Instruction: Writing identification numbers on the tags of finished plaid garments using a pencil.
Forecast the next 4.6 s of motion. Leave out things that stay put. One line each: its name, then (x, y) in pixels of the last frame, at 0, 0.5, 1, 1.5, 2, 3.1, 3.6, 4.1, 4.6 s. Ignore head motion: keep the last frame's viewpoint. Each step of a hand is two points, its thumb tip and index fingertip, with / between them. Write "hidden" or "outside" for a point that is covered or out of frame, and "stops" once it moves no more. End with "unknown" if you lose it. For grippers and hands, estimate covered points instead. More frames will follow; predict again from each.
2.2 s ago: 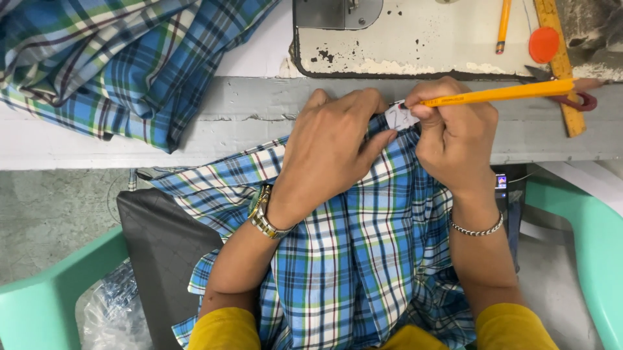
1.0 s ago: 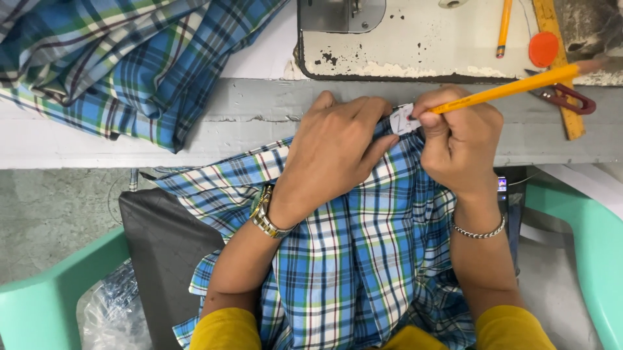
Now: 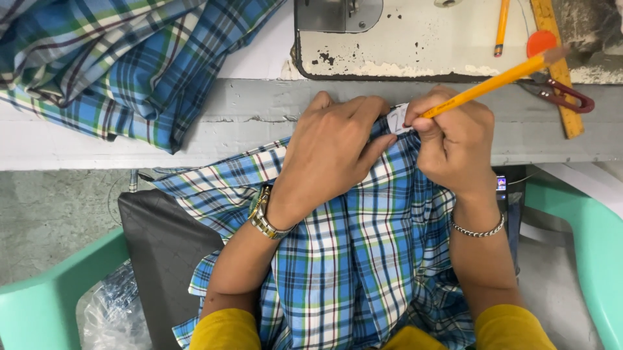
long yellow pencil: (487, 87) (507, 73) (502, 81) (560, 99) (596, 137) hidden hidden outside (603, 131)
blue plaid garment with white tag: (345, 239) (344, 239) (345, 240) (347, 242) (365, 280) (380, 271) (384, 274) (375, 271) (372, 275)
left hand: (393, 136)/(381, 116) (394, 137)/(376, 119) (393, 137)/(375, 121) (394, 137)/(382, 118) (406, 232)/(420, 212) (409, 167)/(432, 151) (418, 170)/(437, 156) (425, 176)/(427, 137) (399, 180)/(406, 170)
right hand: (419, 109)/(408, 120) (425, 96)/(409, 110) (422, 94)/(406, 109) (496, 107)/(470, 100) (554, 141)/(518, 134) unknown

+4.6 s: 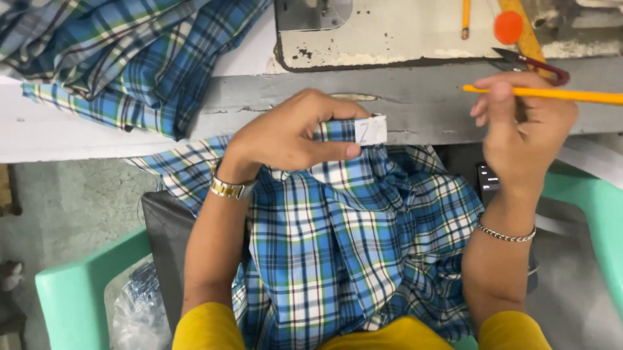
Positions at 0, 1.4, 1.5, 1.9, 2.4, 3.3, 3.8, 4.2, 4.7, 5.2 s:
long yellow pencil: (555, 94) (466, 116) (465, 117) (467, 115) (469, 117) (471, 122) (471, 123) (469, 128) (473, 119) (473, 116)
blue plaid garment with white tag: (346, 238) (324, 221) stops
left hand: (364, 150)/(372, 143) (367, 131)/(334, 125) stops
right hand: (499, 83)/(477, 89) (387, 111)/(383, 107) (384, 112)/(380, 109) (389, 109)/(385, 107) (390, 110)/(385, 111) (386, 120)/(382, 119) (387, 121)/(384, 123) (383, 122)/(381, 124) (399, 121)/(392, 120) (394, 119)/(388, 117)

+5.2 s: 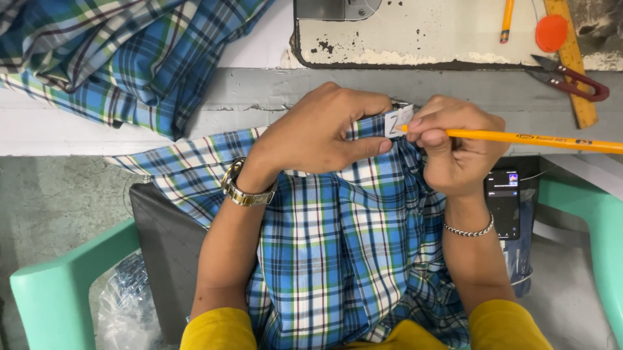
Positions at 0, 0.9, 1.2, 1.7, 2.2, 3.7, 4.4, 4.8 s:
left hand: (393, 145)/(357, 135) (394, 145)/(359, 138) (396, 147)/(357, 136) (393, 146)/(355, 136) (394, 147)/(356, 137) (394, 145)/(366, 140) stops
right hand: (428, 133)/(417, 127) (437, 123)/(422, 118) (437, 124)/(421, 119) (429, 127)/(416, 122) (426, 127)/(413, 122) (442, 127)/(432, 120) (431, 127)/(422, 120) (433, 128)/(424, 121)

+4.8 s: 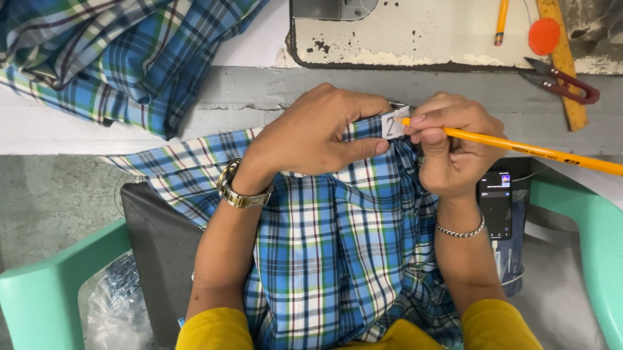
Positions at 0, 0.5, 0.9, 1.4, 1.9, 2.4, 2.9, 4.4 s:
left hand: (390, 146)/(364, 138) (391, 147)/(367, 139) (391, 147)/(361, 139) (392, 147)/(373, 140) (392, 147)/(370, 141) (391, 147)/(360, 140) (392, 147)/(349, 137) (392, 148)/(354, 142)
right hand: (429, 129)/(420, 122) (430, 128)/(420, 121) (431, 128)/(420, 121) (431, 130)/(418, 128) (428, 133)/(417, 130) (427, 133)/(417, 130) (424, 137)/(412, 136) (432, 131)/(422, 125)

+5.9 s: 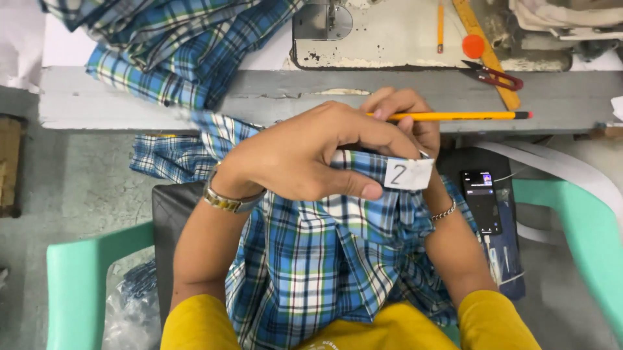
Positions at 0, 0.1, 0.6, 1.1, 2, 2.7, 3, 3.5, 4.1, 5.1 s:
long yellow pencil: (448, 116) (460, 140) (578, 172) (440, 129) (403, 109) (413, 97) (416, 86) (416, 90) (412, 95) (411, 97)
blue plaid garment with white tag: (329, 238) (329, 265) (337, 258) (316, 181) (309, 166) stops
left hand: (390, 198)/(419, 173) (394, 235)/(434, 204) (346, 173)/(312, 172) (332, 105)/(319, 94) (328, 104)/(327, 88) (333, 102)/(328, 91) (332, 104)/(328, 91) (331, 106)/(327, 96) stops
right hand: (407, 121)/(378, 118) (423, 137)/(391, 131) (534, 151)/(505, 122) (387, 109)/(376, 115) (354, 91)/(352, 92) (362, 86)/(360, 86) (366, 88)/(363, 98) (361, 87)/(358, 98) (362, 89)/(362, 98) (364, 89)/(367, 100)

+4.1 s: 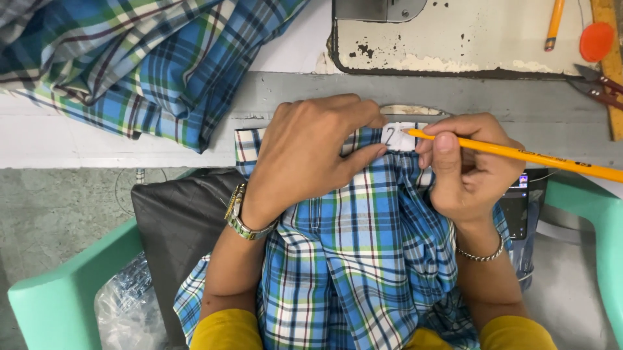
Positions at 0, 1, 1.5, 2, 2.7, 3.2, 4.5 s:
right hand: (441, 132)/(429, 130) (446, 136)/(435, 135) (433, 133)/(425, 142) (426, 134)/(416, 140) (429, 146)/(419, 153) (435, 139)/(423, 147) (437, 130)/(427, 140)

